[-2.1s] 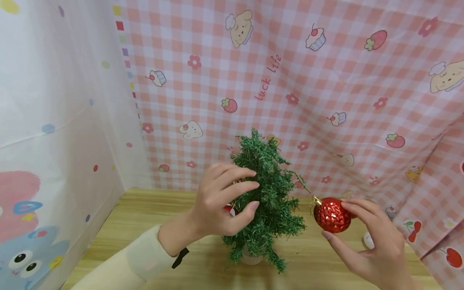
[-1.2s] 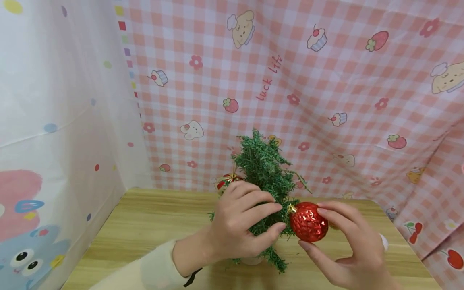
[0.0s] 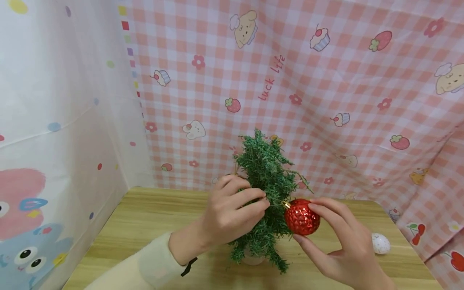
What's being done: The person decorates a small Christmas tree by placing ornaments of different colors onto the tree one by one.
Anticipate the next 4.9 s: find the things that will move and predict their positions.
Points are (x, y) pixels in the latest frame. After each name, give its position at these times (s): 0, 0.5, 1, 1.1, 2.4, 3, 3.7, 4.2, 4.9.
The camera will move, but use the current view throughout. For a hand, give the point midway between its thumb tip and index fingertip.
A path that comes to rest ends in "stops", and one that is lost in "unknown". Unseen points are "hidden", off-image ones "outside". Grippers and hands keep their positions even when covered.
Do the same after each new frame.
shiny red textured ball ornament: (302, 217) (299, 217) (296, 216) (296, 215) (281, 228) stops
left hand: (265, 200) (264, 200) (262, 197) (263, 195) (262, 202) (266, 181) (279, 162) (279, 163) (274, 164)
right hand: (300, 218) (296, 217) (293, 216) (293, 215) (280, 226) (300, 224) (329, 213) (341, 210) (363, 214)

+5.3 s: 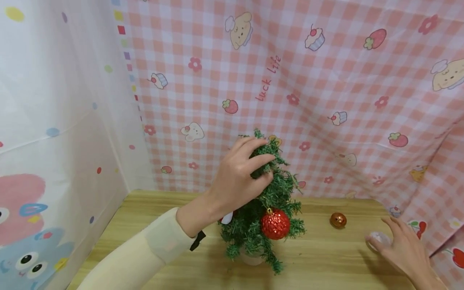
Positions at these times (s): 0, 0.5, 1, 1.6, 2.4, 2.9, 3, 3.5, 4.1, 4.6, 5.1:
shiny red textured ball ornament: (275, 224) (269, 223) (260, 221) (255, 222) (252, 222) (252, 222) (252, 222) (249, 222) (243, 220) (238, 217) (235, 212)
white speckled ball ornament: (378, 242) (377, 240) (378, 241) (381, 242) (381, 242) (381, 240) (383, 240) (382, 236) (379, 229) (376, 224) (369, 222)
left hand: (270, 163) (268, 162) (265, 161) (265, 161) (257, 144) (281, 154) (279, 155) (276, 159) (274, 159) stops
right hand: (367, 223) (366, 229) (367, 232) (370, 234) (370, 233) (369, 232) (370, 232) (370, 228) (365, 222) (363, 220) (361, 220)

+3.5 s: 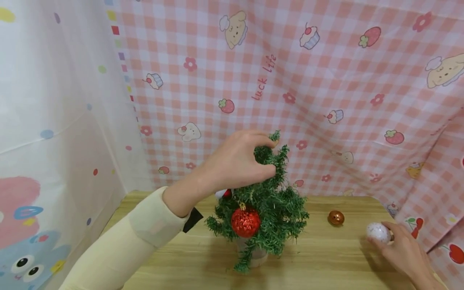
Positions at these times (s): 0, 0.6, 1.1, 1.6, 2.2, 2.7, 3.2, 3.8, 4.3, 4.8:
shiny red textured ball ornament: (245, 222) (239, 219) (234, 217) (231, 212) (228, 206) (228, 204) (224, 194) (224, 187) stops
white speckled ball ornament: (378, 234) (375, 226) (371, 221) (365, 220) (358, 224) (352, 225) (342, 226) (330, 228) (322, 228) (315, 228)
left hand: (272, 158) (270, 158) (270, 159) (268, 159) (267, 158) (267, 158) (267, 156) (266, 155) (268, 158) (269, 172)
right hand: (367, 226) (362, 220) (360, 218) (358, 218) (354, 223) (348, 224) (339, 225) (328, 226) (321, 227) (314, 227)

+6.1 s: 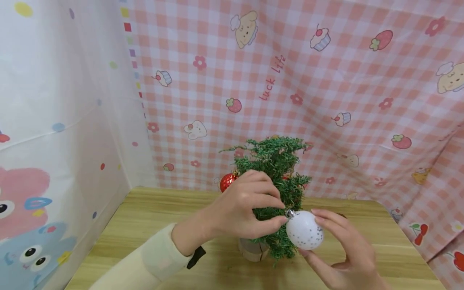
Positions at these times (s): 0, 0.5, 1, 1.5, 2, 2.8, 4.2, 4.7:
white speckled ball ornament: (304, 230) (301, 232) (300, 234) (298, 237) (296, 237) (292, 243) (273, 250) (273, 251)
left hand: (281, 213) (279, 213) (267, 210) (263, 213) (262, 214) (261, 216) (264, 215) (269, 191)
right hand: (304, 230) (300, 231) (299, 233) (297, 235) (295, 236) (289, 242) (282, 248) (300, 238)

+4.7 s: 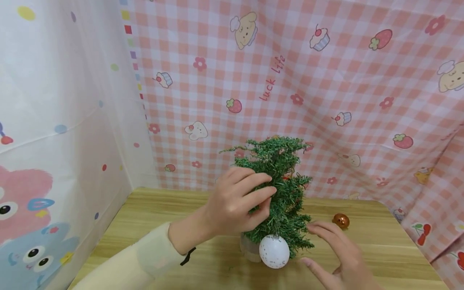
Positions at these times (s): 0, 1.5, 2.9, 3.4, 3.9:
white speckled ball ornament: (274, 251) (274, 251) (261, 252) (251, 251) (245, 249)
left hand: (269, 191) (282, 153) (274, 158) stops
right hand: (301, 238) (336, 206) (330, 213) (331, 216) (335, 215)

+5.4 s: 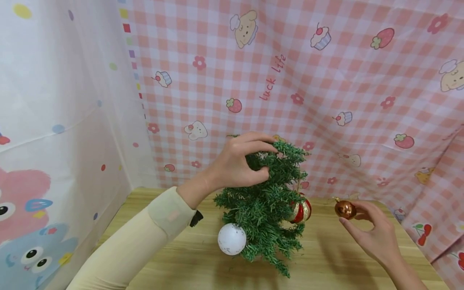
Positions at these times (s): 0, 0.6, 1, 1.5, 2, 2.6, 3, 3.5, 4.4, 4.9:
shiny copper ball ornament: (345, 209) (346, 207) (348, 206) (348, 205) (344, 201) (321, 202) (308, 203) (302, 204) (300, 198) (298, 202)
left hand: (270, 159) (269, 160) (265, 167) (262, 174) (263, 182) (282, 202) (282, 200) (275, 195) (267, 183) (267, 185)
right hand: (339, 209) (342, 206) (343, 206) (344, 205) (342, 204) (320, 205) (307, 205) (301, 204) (297, 198) (294, 203)

